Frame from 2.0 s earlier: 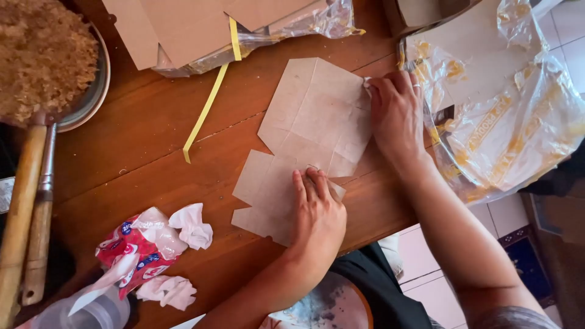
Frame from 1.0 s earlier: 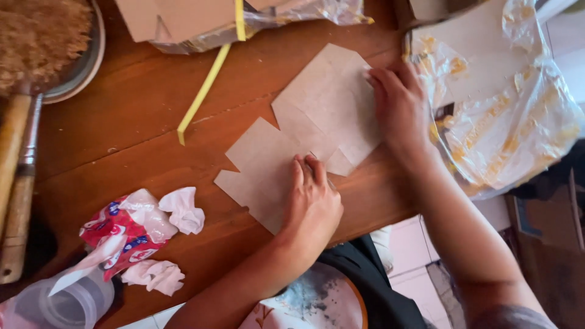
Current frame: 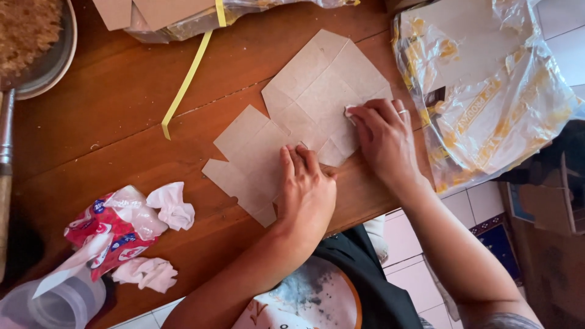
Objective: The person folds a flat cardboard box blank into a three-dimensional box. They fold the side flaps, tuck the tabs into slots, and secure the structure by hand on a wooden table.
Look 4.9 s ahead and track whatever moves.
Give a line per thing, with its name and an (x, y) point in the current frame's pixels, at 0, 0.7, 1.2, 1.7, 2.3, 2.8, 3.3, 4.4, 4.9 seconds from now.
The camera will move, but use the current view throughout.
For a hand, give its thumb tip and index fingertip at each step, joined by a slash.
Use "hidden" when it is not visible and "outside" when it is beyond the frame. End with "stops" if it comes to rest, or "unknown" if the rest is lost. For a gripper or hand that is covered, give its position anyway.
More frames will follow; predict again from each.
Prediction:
flat cardboard box blank: (295, 128) (295, 129) (297, 129) (297, 128) (296, 131) (285, 143) stops
small folded tissue wad: (349, 111) (340, 143) (324, 151) (329, 168) (353, 157) (259, 200) (185, 287) hidden hidden
left hand: (335, 177)/(317, 171) (333, 176)/(316, 172) (328, 177)/(312, 172) (317, 180)/(310, 161) (317, 176)/(309, 156) (262, 219)/(243, 201) (190, 290)/(174, 291) (138, 292)/(111, 292) (162, 290)/(144, 291)
right hand: (352, 115)/(352, 112) (345, 149)/(341, 148) (329, 157)/(330, 155) (335, 169)/(334, 169) (357, 160)/(355, 151) (272, 196)/(270, 191) (192, 284)/(188, 279) (168, 263)/(155, 252) (161, 275)/(152, 279)

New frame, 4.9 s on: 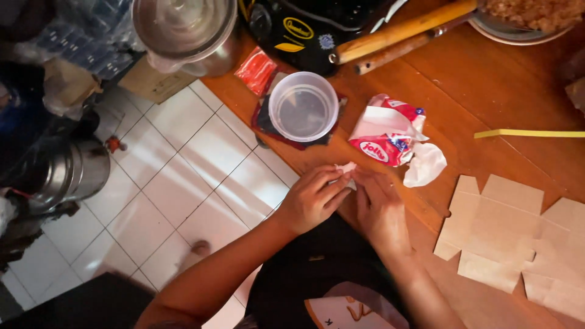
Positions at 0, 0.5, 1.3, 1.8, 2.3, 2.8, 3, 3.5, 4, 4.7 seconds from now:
crumpled white tissue: (346, 174) (350, 167) (355, 172) (330, 192) hidden hidden hidden hidden hidden hidden
crumpled white tissue: (424, 164) (424, 164) (383, 175) (341, 179) (337, 181) (351, 186) (344, 183) (358, 183) (352, 185) (334, 209)
left hand: (351, 189)/(351, 177) (352, 178)/(355, 176) (360, 177)/(357, 165) (346, 188)/(334, 178) (329, 199)/(329, 175) (319, 186)/(319, 162) (324, 184)/(328, 184) (338, 194)/(340, 185) (347, 202)/(351, 195) (326, 178)/(340, 167)
right hand: (354, 180)/(349, 175) (351, 197)/(356, 175) (393, 183)/(389, 173) (354, 195)/(344, 178) (339, 205)/(340, 171) (351, 195)/(353, 178) (344, 191)/(343, 176) (353, 188)/(361, 165) (367, 184)/(357, 167) (336, 211)/(338, 205)

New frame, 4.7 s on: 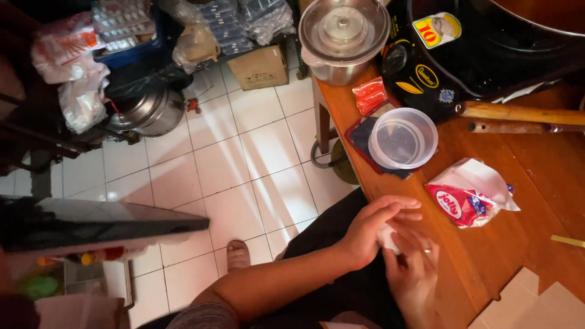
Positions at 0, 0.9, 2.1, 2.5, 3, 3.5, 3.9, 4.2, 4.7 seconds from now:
flat cardboard box blank: (532, 306) (532, 306) (532, 306) (532, 306) (532, 306) (532, 306) outside outside outside
crumpled white tissue: (388, 239) (398, 244) (436, 235) (403, 227) (403, 191) (411, 200) stops
left hand: (398, 206)/(414, 204) (402, 230)/(420, 219) (425, 251)/(447, 234) (429, 258)/(445, 269) (411, 207)/(431, 204) (455, 276)/(472, 259) outside outside outside
right hand: (387, 242)/(394, 236) (394, 244)/(406, 244) (436, 248)/(448, 241) (414, 242)/(415, 224) (411, 218)/(419, 212) (445, 282)/(446, 291) outside outside outside

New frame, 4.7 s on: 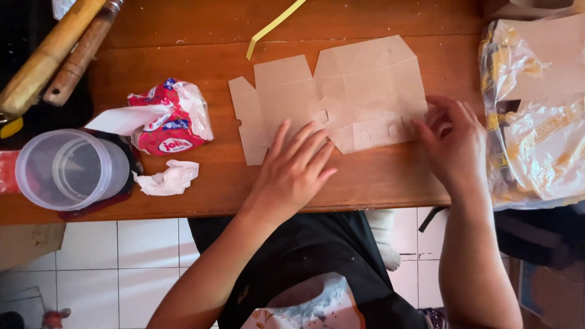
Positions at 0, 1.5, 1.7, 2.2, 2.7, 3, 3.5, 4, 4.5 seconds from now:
flat cardboard box blank: (331, 102) (316, 107) (315, 103) (315, 98) (306, 129) (308, 130) (307, 128) (312, 125) (314, 126)
left hand: (335, 166)/(331, 144) (360, 103)/(360, 78) (382, 135)/(375, 116) (382, 140)/(368, 119) (373, 152)/(366, 129) (372, 155)/(361, 132) (367, 157)/(359, 139) (349, 143)/(324, 91) (350, 143)/(324, 92)
right hand: (423, 126)/(429, 102) (383, 114)/(391, 95) (382, 117)/(397, 83) (382, 110)/(391, 72) (356, 92)/(361, 57) (358, 102)/(358, 64) (355, 101)/(349, 71) (344, 92)/(348, 75) (337, 87)/(341, 78)

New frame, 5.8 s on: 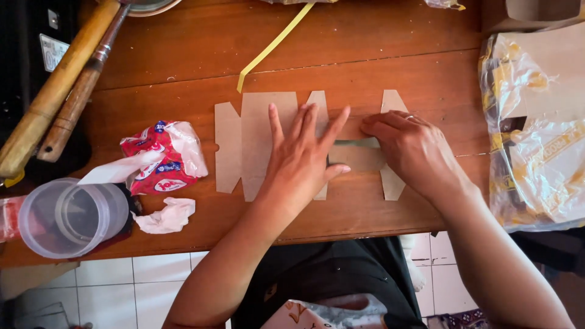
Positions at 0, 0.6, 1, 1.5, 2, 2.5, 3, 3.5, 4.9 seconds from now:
flat cardboard box blank: (311, 146) (312, 148) (310, 149) (308, 149) (307, 152) (304, 151) (311, 153) (318, 155) (305, 153)
left hand: (346, 169)/(342, 106) (347, 153)/(344, 134) (355, 159)/(360, 130) (350, 161)/(359, 127) (350, 162)/(359, 129) (351, 166)/(359, 129) (369, 168)/(379, 143) (380, 187)/(382, 185) (351, 219)/(352, 181)
right hand: (379, 132)/(370, 134) (361, 155)/(374, 111) (391, 120)/(405, 77) (386, 119)/(385, 88) (388, 120)/(394, 86) (391, 132)/(390, 129) (402, 154)/(412, 112) (406, 198)/(404, 173) (382, 200)/(398, 168)

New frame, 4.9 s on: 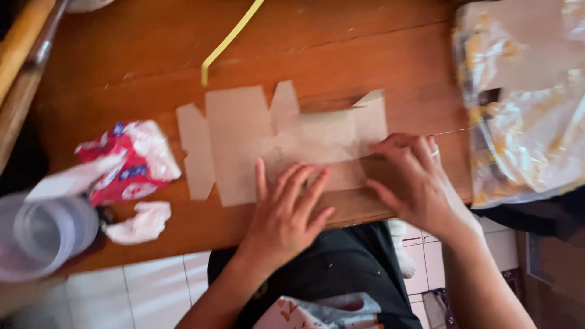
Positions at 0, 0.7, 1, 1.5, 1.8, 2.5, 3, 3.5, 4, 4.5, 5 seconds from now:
flat cardboard box blank: (279, 144) (307, 134) (313, 136) (314, 132) (312, 132) (311, 134) (311, 138) (310, 134) (311, 137) (311, 141) (322, 142)
left hand: (333, 209)/(329, 169) (303, 184)/(309, 169) (298, 165)/(306, 169) (314, 166)/(299, 152) (316, 167)/(313, 156) (325, 174)/(317, 160) (327, 177)/(318, 159) (324, 173)/(320, 177) (247, 177)/(240, 161) (251, 172)/(241, 161) (267, 151)/(262, 105)
right hand: (363, 185)/(376, 151) (370, 166)/(365, 165) (355, 195)/(362, 175) (330, 156)/(331, 149) (328, 154)/(344, 139) (321, 98)/(324, 57) (316, 103)/(316, 104) (310, 128)/(308, 110) (285, 114)/(276, 72) (276, 128)/(274, 121) (280, 146)/(263, 107)

